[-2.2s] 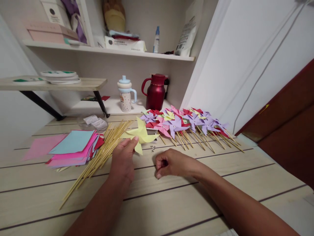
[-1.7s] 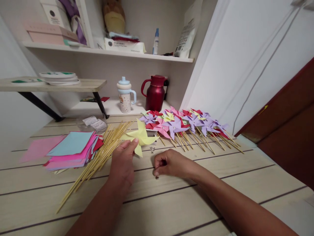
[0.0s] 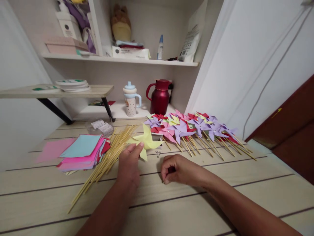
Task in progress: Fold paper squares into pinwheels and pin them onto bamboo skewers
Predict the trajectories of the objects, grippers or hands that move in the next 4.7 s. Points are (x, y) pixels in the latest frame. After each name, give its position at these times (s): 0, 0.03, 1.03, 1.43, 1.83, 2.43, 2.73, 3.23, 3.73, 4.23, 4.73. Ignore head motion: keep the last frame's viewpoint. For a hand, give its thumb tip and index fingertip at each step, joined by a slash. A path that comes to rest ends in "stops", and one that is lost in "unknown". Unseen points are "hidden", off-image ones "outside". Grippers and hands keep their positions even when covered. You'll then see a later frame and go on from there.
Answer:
yellow paper pinwheel: (146, 141) (146, 141) (155, 143) (159, 144) (161, 144) (163, 144) (162, 143) (162, 143) (163, 144) (164, 145) (166, 148)
left hand: (145, 143)/(145, 144) (145, 143)/(145, 144) (153, 145)/(151, 148) (156, 146)/(154, 150) (158, 148)/(155, 149) (160, 149)/(157, 148) (161, 149)/(158, 148) (161, 149)/(159, 148) (161, 150)/(160, 149) (160, 150)/(158, 148) (160, 151)/(161, 151)
right hand: (164, 184)/(164, 184) (164, 183)/(164, 183) (164, 151)/(166, 153) (162, 153)/(163, 153) (163, 152)/(164, 155) (163, 152)/(164, 155) (165, 151)/(166, 153) (164, 151)/(166, 154) (164, 151)/(166, 153) (165, 151)/(173, 138) (165, 152)/(163, 147)

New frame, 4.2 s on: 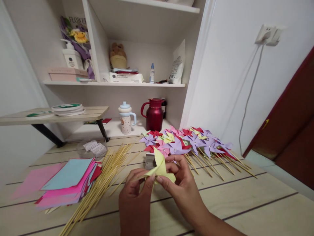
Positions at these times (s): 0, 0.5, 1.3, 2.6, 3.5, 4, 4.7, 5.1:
right hand: (159, 176)/(166, 161) (158, 178)/(156, 172) (159, 177)/(160, 166) (160, 178)/(163, 180) (159, 175)/(162, 175) (158, 173)/(160, 169) (158, 173)/(160, 164) (161, 175)/(162, 169)

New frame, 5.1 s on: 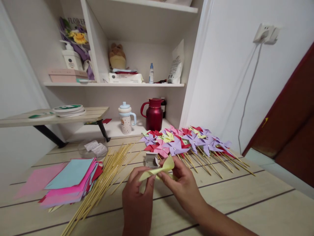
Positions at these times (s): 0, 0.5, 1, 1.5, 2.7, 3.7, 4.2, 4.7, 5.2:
yellow paper pinwheel: (158, 170) (163, 189) (160, 188) (160, 170) (157, 167) (156, 170) (146, 168) stops
left hand: (151, 176)/(154, 172) (148, 191)/(160, 183) (147, 187)/(155, 175) (157, 174)/(156, 176) (154, 168)/(158, 172) (157, 172)/(156, 176) (148, 170)/(148, 172) (150, 170)/(148, 171) (151, 171)/(149, 174)
right hand: (161, 174)/(161, 168) (163, 179)/(165, 181) (167, 178)/(165, 184) (156, 176)/(157, 165) (160, 169)/(155, 167) (159, 170)/(156, 172) (155, 179)/(160, 165) (160, 171)/(161, 167) (158, 174)/(161, 178)

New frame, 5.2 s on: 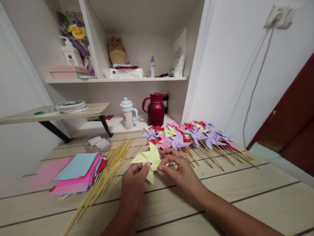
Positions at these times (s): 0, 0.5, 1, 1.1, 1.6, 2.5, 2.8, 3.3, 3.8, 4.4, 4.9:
yellow paper pinwheel: (150, 161) (152, 161) (158, 162) (159, 163) (159, 164) (156, 164) (160, 164) (160, 164) (156, 165) (159, 167) (159, 167)
small metal pin: (151, 163) (152, 162) (157, 165) (159, 166) (159, 166) (156, 166) (157, 166) (160, 167) (156, 167) (159, 168) (160, 169)
left hand: (153, 163)/(151, 166) (154, 163)/(151, 165) (158, 165)/(155, 168) (159, 165)/(156, 169) (160, 166)/(157, 169) (157, 166)/(156, 169) (158, 168)/(158, 172) (159, 167)/(159, 170) (158, 166)/(156, 170) (160, 167)/(158, 172) (160, 168)/(158, 172)
right hand: (159, 166)/(162, 170) (163, 160)/(164, 150) (166, 156)/(167, 163) (166, 156)/(170, 164) (165, 159)/(170, 166) (164, 159)/(160, 152) (159, 169)/(158, 164) (165, 160)/(162, 149) (167, 159)/(164, 155) (170, 158)/(168, 161) (168, 158)/(167, 163)

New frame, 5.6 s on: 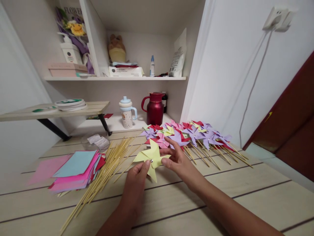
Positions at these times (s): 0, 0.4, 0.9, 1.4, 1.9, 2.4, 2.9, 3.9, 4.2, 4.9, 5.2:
yellow paper pinwheel: (152, 159) (155, 161) (156, 171) (147, 166) (147, 161) (156, 170) (162, 164) (160, 171) stops
small metal pin: (152, 161) (155, 162) (153, 170) (150, 178) (148, 186) hidden hidden hidden hidden hidden hidden
left hand: (155, 163)/(158, 165) (153, 161)/(159, 166) (157, 165)/(158, 171) (147, 161)/(146, 165) (145, 158)/(147, 158) (153, 161)/(158, 163) (153, 160)/(162, 161) (158, 167)/(161, 168) stops
right hand: (162, 157)/(164, 140) (162, 155)/(164, 155) (165, 151)/(163, 156) (162, 158)/(161, 152) (166, 153)/(163, 147) (160, 160)/(156, 158) (164, 153)/(163, 158) (161, 160)/(164, 167) (163, 158)/(162, 163) (162, 159)/(162, 163) (161, 162)/(162, 163)

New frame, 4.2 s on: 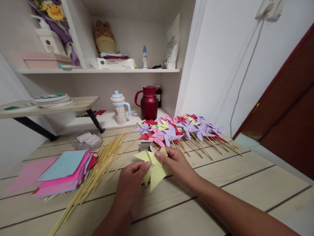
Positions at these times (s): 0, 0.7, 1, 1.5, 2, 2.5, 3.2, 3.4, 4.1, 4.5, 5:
yellow paper pinwheel: (153, 167) (154, 167) (153, 167) (154, 167) (147, 163) (149, 162) (146, 163) (146, 163) (148, 163) stops
left hand: (154, 162)/(154, 165) (152, 163)/(155, 166) (152, 163)/(155, 165) (152, 163)/(155, 166) (147, 160)/(145, 164) (149, 160)/(147, 165) (145, 159)/(146, 160) (147, 161)/(148, 164) (149, 162)/(150, 168) (150, 163)/(152, 169) (151, 161)/(157, 166)
right hand: (156, 153)/(156, 159) (155, 154)/(156, 158) (154, 157)/(156, 158) (153, 161)/(155, 159) (159, 148)/(155, 147) (153, 160)/(156, 159) (157, 155)/(154, 153) (156, 157)/(156, 158) (153, 162)/(157, 162) stops

